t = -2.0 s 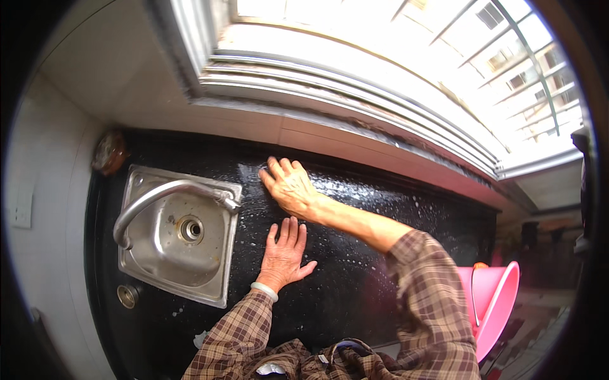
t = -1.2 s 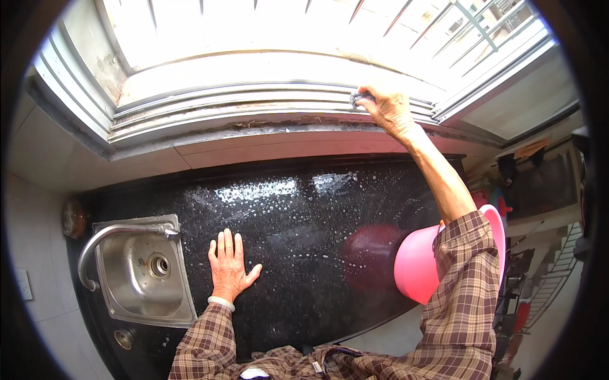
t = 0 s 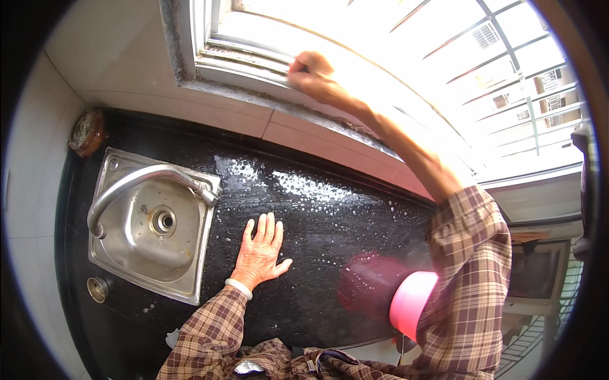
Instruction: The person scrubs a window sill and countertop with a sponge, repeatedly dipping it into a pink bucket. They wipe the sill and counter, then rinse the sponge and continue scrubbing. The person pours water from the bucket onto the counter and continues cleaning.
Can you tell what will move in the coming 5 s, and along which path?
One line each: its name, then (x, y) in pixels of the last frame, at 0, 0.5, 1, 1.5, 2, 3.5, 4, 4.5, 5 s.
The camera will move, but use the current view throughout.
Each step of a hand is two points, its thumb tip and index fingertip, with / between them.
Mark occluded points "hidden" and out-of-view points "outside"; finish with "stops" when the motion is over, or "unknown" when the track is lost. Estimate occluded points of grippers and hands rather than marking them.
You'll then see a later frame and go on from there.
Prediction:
green and gray scouring pad: (299, 70) (381, 118) (273, 73) (340, 101) (316, 92) (228, 50) (223, 60) (258, 68) (239, 54)
right hand: (286, 76)/(288, 76) (375, 117)/(375, 113) (280, 70)/(274, 73) (336, 97)/(338, 100) (309, 84)/(308, 90) (224, 41)/(225, 41) (239, 53)/(232, 60) (262, 54)/(256, 58) (233, 45)/(232, 47)

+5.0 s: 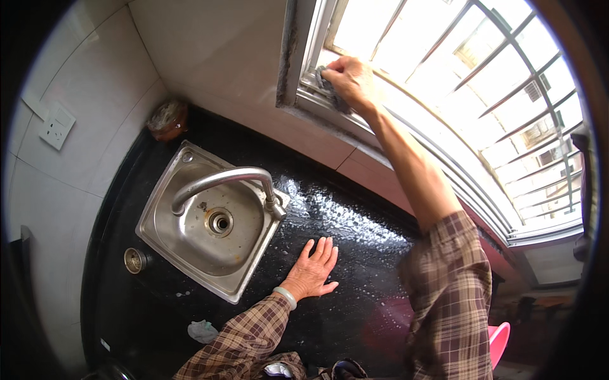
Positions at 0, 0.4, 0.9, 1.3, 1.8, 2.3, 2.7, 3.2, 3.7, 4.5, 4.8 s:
green and gray scouring pad: (330, 85) (320, 89) (358, 120) (404, 149) (448, 184) (477, 211) (456, 233) (477, 267) (498, 311) hidden hidden
right hand: (327, 76)/(325, 78) (325, 81)/(320, 85) (356, 111)/(355, 112) (322, 101)/(322, 100) (371, 126)/(371, 128) (479, 209)/(482, 207) (475, 222)/(473, 222) (432, 197)/(434, 197) (515, 290)/(512, 291) (419, 345)/(418, 341) (415, 366)/(414, 362)

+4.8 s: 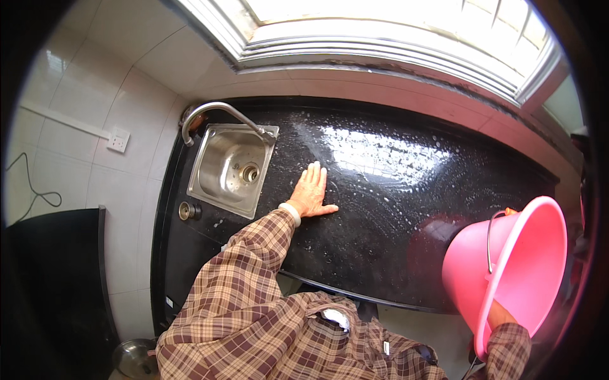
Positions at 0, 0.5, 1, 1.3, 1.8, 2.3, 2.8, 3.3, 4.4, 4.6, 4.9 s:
green and gray scouring pad: hidden (572, 219) (248, 49) (193, 36) (230, 64) (199, 44) (220, 87) (266, 85) (230, 78) (225, 70) (265, 74)
left hand: (337, 209)/(323, 169) (324, 189)/(315, 164) (316, 191)/(302, 163) stops
right hand: (480, 288)/(480, 283) (566, 204)/(565, 195) (234, 44)/(247, 35) (194, 34)/(184, 23) (228, 76)/(224, 74) (206, 43)/(193, 36) (228, 87)/(218, 84) (267, 82)/(263, 77) (232, 76)/(228, 74) (232, 71)/(227, 69) (271, 70)/(262, 67)

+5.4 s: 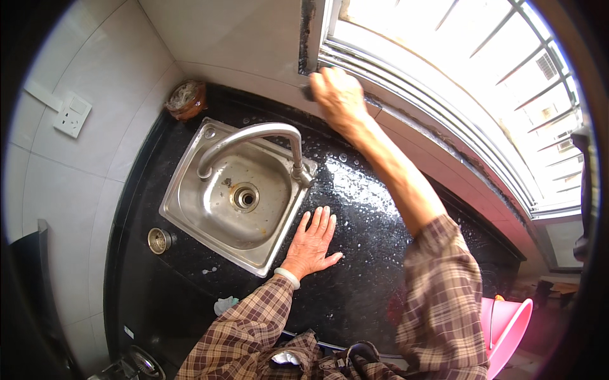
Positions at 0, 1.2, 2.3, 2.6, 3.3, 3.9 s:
green and gray scouring pad: (310, 91) (538, 311) (531, 326) (535, 230) (452, 138) (499, 180)
left hand: (341, 254)/(332, 216) (331, 246)/(326, 209) unknown
right hand: (325, 91)/(322, 86) (538, 308)/(547, 301) (533, 323)/(539, 311) (544, 226)/(544, 225) (448, 146)/(466, 141) (492, 177)/(506, 180)

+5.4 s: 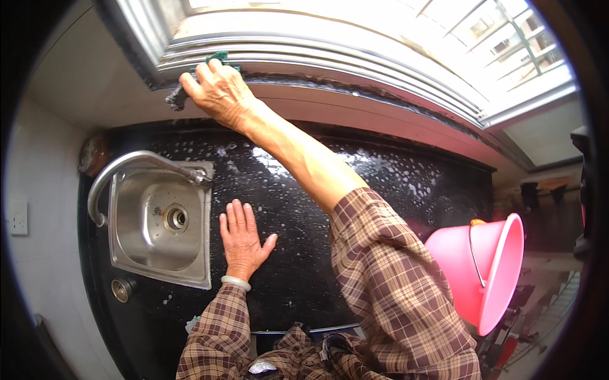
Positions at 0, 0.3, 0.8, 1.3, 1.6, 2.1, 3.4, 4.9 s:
green and gray scouring pad: (193, 84) (331, 86) (436, 117) (271, 82) (373, 99) (518, 171) (535, 201) (415, 104)
left hand: (272, 236)/(245, 205) (266, 234)/(241, 203) (266, 234)/(241, 204) (265, 235)/(240, 204) (267, 232)/(242, 202) (268, 227)/(242, 198) (254, 225)/(235, 198) (272, 234)/(245, 203)
right hand: (203, 87)/(194, 79) (341, 95)/(331, 79) (434, 119)/(429, 104) (273, 88)/(270, 84) (384, 103)/(375, 90) (524, 176)/(531, 158) (544, 195)/(541, 184) (409, 104)/(414, 91)

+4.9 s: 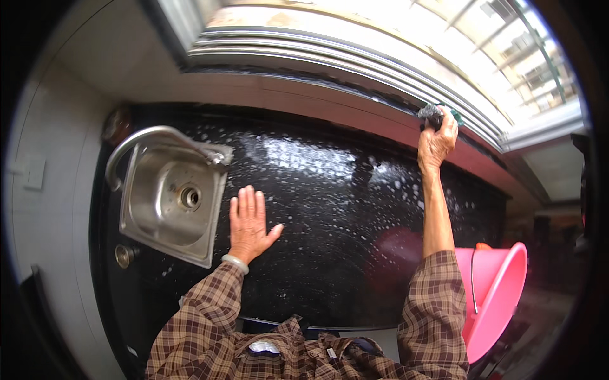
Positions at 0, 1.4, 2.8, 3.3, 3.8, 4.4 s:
green and gray scouring pad: (436, 117) (152, 13) (175, 57) outside (188, 65) (173, 63)
left hand: (279, 225)/(257, 192) (291, 225)/(268, 194) (162, 69)/(163, 68) outside (173, 86)/(171, 84) (167, 72)/(167, 69)
right hand: (430, 117)/(436, 105) (165, 7)/(149, 4) (167, 71)/(166, 61) outside (181, 90)/(178, 87) (182, 73)/(177, 69)

